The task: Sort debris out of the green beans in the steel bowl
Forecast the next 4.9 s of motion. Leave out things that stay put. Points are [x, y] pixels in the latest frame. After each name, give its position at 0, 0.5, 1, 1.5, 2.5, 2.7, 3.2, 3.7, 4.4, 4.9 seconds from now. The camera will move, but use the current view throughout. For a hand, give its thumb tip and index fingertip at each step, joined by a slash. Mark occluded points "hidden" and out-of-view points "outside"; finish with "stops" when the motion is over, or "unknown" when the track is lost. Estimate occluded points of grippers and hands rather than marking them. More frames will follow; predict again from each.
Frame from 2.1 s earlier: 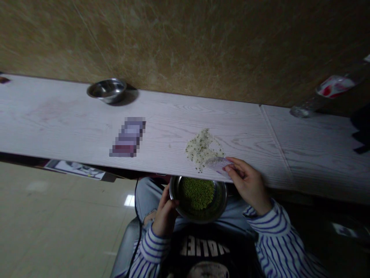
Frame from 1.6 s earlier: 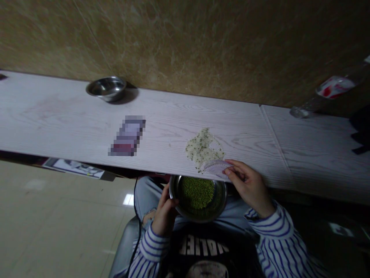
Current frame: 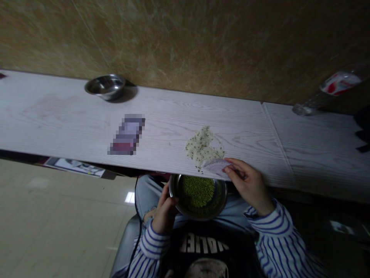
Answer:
clear plastic protractor: [217, 166] [216, 166] [211, 166] [215, 167] [213, 169] [210, 171] [213, 168] [215, 167] [210, 170] [215, 166]
right hand: [225, 169]/[222, 161] [223, 169]/[219, 161] [218, 168]/[215, 160] [223, 170]/[219, 162] [221, 171]/[217, 164] [220, 173]/[215, 165] [221, 171]/[218, 163] [222, 169]/[218, 161] [219, 172]/[215, 164] [223, 170]/[220, 162]

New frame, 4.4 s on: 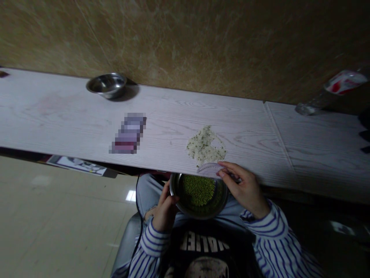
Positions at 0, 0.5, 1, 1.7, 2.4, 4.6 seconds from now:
clear plastic protractor: [212, 170] [216, 166] [213, 169] [212, 166] [212, 167] [251, 151]
left hand: [178, 196]/[175, 178] [177, 195]/[175, 177] [176, 196]/[174, 177] [175, 195]/[173, 177] [174, 195]/[172, 177] [179, 205]/[176, 186]
right hand: [220, 172]/[216, 164] [225, 170]/[222, 162] [221, 171]/[218, 163] [221, 169]/[218, 161] [220, 171]/[217, 162] [257, 153]/[256, 146]

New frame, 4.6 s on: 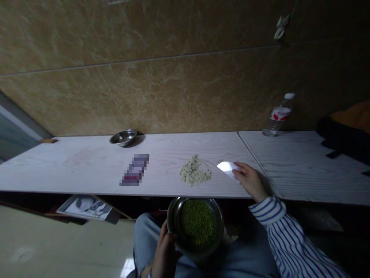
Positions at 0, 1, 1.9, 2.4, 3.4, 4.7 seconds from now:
steel bowl of green mung beans: [195, 225] [201, 225] stops
clear plastic protractor: [229, 169] [207, 172] [214, 180] [223, 181] [221, 184] [217, 183]
left hand: [176, 231]/[174, 214] [179, 228]/[177, 212] [182, 228]/[180, 213] [184, 228]/[183, 213] [184, 229]/[182, 212] [182, 229]/[180, 212]
right hand: [233, 169]/[232, 165] [210, 174]/[210, 170] [216, 180]/[215, 175] [228, 182]/[228, 176] [226, 184]/[226, 179] [220, 184]/[218, 178]

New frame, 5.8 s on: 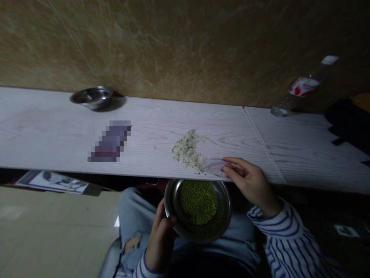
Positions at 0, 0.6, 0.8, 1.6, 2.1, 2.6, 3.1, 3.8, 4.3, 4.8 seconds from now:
clear plastic protractor: [217, 166] [218, 167] [217, 168] [214, 169] [207, 169] [221, 170] [219, 170] [223, 160] [221, 166] [218, 172]
right hand: [223, 168]/[220, 160] [225, 169]/[222, 161] [224, 170]/[221, 163] [221, 171]/[218, 164] [215, 170]/[212, 163] [230, 170]/[226, 164] [228, 173]/[224, 166] [232, 162]/[229, 155] [229, 167]/[226, 160] [226, 171]/[223, 165]

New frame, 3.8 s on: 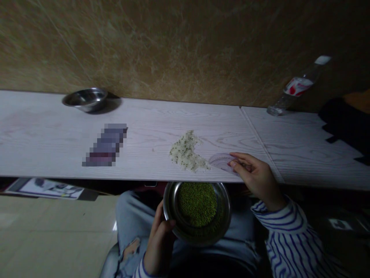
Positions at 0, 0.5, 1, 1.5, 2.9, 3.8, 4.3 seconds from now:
clear plastic protractor: [222, 161] [220, 167] [217, 173] [215, 171] [209, 175] [213, 152] [206, 157]
right hand: [230, 163]/[228, 156] [228, 168]/[224, 161] [225, 173]/[222, 166] [223, 170]/[219, 164] [219, 174]/[214, 168] [219, 153]/[217, 145] [211, 158]/[208, 151]

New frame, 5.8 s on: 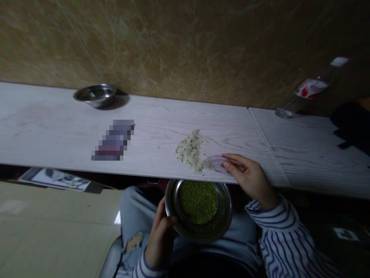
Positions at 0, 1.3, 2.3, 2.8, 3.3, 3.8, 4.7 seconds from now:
clear plastic protractor: [217, 163] [220, 170] [218, 168] [215, 170] [214, 171] [210, 162] [217, 169]
right hand: [223, 163]/[220, 156] [228, 170]/[224, 163] [225, 167]/[221, 161] [224, 170]/[219, 162] [223, 171]/[219, 165] [218, 161]/[214, 154] [224, 169]/[220, 162]

